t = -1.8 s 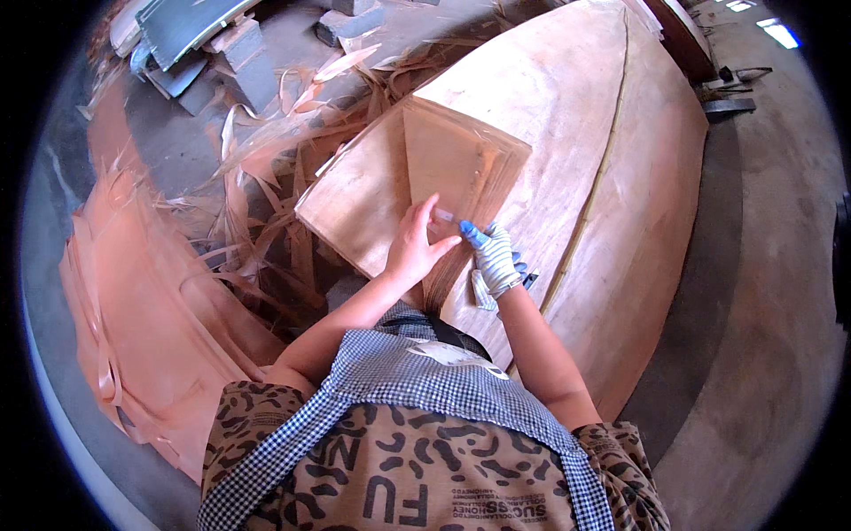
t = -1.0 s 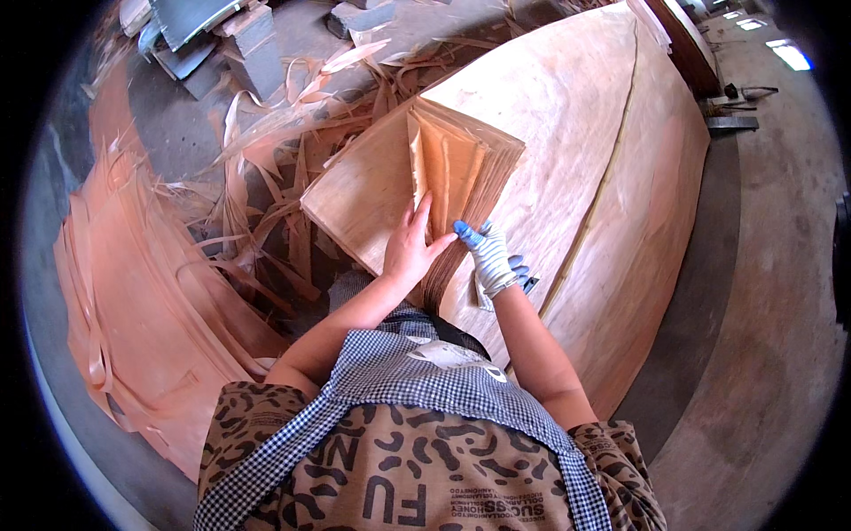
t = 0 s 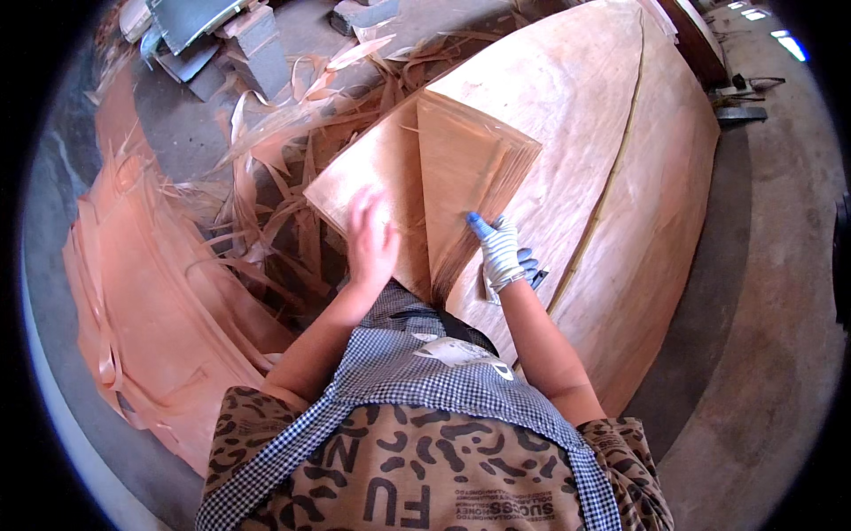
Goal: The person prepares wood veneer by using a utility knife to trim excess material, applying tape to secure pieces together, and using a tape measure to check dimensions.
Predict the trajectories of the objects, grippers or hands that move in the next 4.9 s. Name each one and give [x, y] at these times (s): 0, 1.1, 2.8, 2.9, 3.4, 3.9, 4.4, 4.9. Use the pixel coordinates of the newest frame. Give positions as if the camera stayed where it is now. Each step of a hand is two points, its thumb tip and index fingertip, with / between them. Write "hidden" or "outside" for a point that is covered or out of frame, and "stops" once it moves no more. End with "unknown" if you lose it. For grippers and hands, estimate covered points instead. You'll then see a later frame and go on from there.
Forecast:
left hand: [395, 226]/[384, 192] [433, 215]/[424, 186] [408, 211]/[401, 209] [386, 209]/[369, 192] [452, 227]/[434, 194] [431, 223]/[440, 190] [375, 228]/[364, 217] [457, 229]/[437, 192]

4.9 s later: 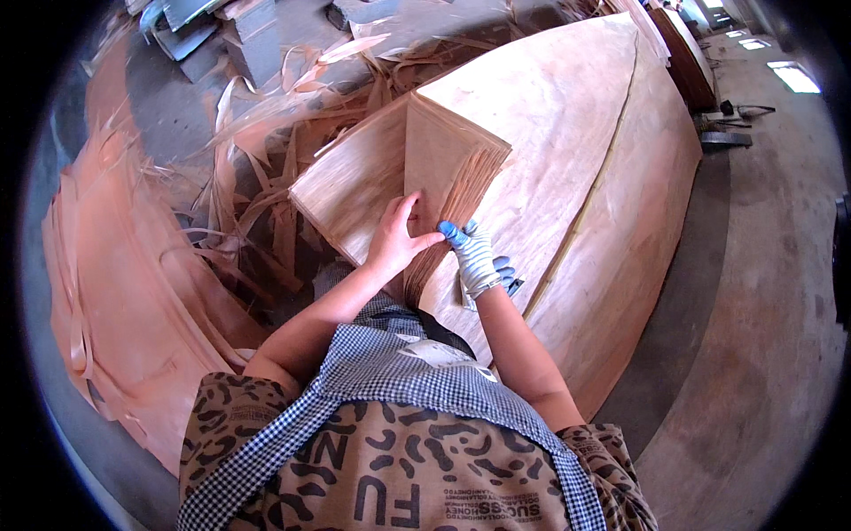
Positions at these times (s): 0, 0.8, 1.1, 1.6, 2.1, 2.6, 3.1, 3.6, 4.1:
left hand: [437, 233]/[419, 195] [422, 230]/[433, 190] [426, 225]/[419, 177] [426, 229]/[418, 192] [406, 229]/[401, 198] [402, 226]/[409, 199] [412, 234]/[396, 204] [389, 231]/[369, 211] [412, 232]/[400, 197]

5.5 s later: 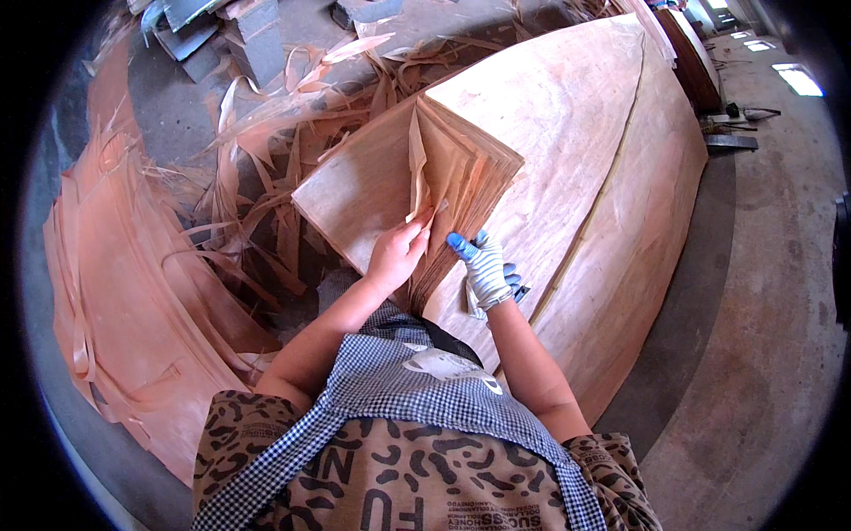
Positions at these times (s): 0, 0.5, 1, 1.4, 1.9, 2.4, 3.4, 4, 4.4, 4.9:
left hand: [427, 241]/[426, 211] [438, 246]/[433, 208] [424, 243]/[428, 208] [436, 243]/[424, 207] [425, 239]/[431, 213] [436, 239]/[433, 209] [417, 233]/[408, 216] [348, 220]/[331, 192] [434, 244]/[420, 209] [419, 237]/[409, 199]

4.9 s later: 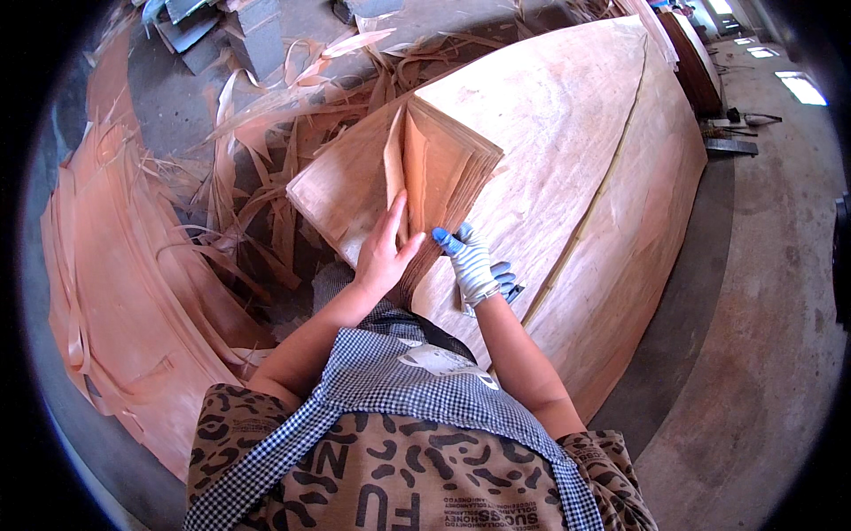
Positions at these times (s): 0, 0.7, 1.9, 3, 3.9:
left hand: [412, 233]/[403, 194] [408, 231]/[399, 193] [402, 222]/[393, 174] [421, 236]/[413, 199] [399, 231]/[392, 216]

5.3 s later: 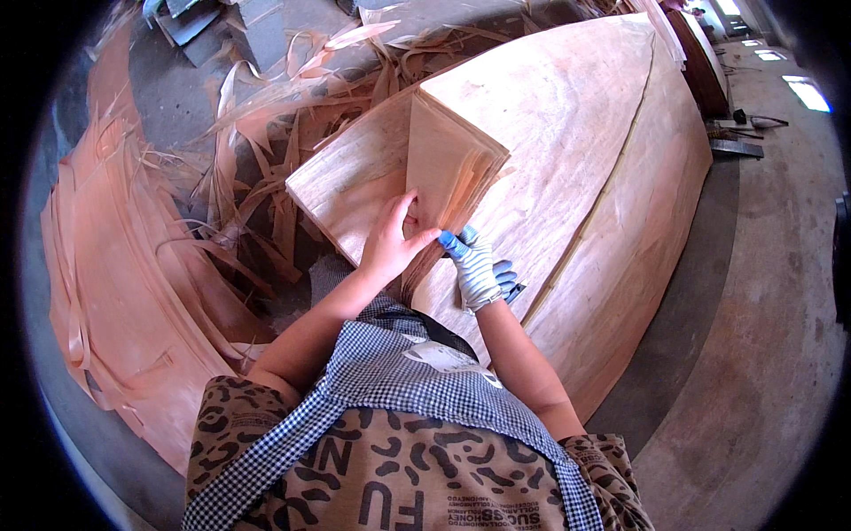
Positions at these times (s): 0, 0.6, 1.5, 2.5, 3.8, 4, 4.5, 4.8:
left hand: [435, 233]/[418, 195] [411, 224]/[411, 187] [386, 227]/[374, 195] [432, 242]/[419, 202] [390, 230]/[374, 204] [359, 227]/[338, 200] [430, 203]/[411, 167] [398, 203]/[387, 173]
right hand: [441, 234]/[441, 225] [443, 234]/[443, 226] [445, 233]/[447, 232] [443, 233]/[442, 224] [447, 229]/[450, 238] [446, 231]/[451, 240] [434, 232]/[433, 226] [437, 235]/[436, 229]

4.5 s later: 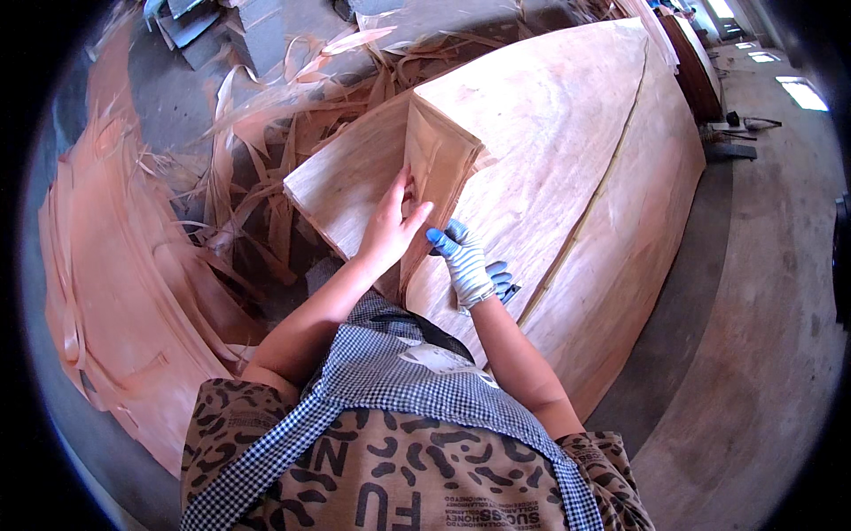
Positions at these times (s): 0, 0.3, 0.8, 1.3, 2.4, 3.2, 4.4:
stack of thin wood veneer sheets: [440, 166] [440, 170] [439, 164] [441, 167] [496, 220] [525, 289] [563, 278]
left hand: [427, 204]/[408, 168] [395, 203]/[384, 174] [428, 218]/[414, 179] [413, 221]/[404, 179] [428, 255]/[421, 227] [488, 230]/[490, 231] [388, 221]/[385, 223]
right hand: [430, 232]/[429, 226] [433, 236]/[432, 230] [431, 234]/[430, 227] [434, 233]/[432, 229] [458, 328]/[453, 323] [489, 389]/[465, 375] [546, 394]/[553, 399]

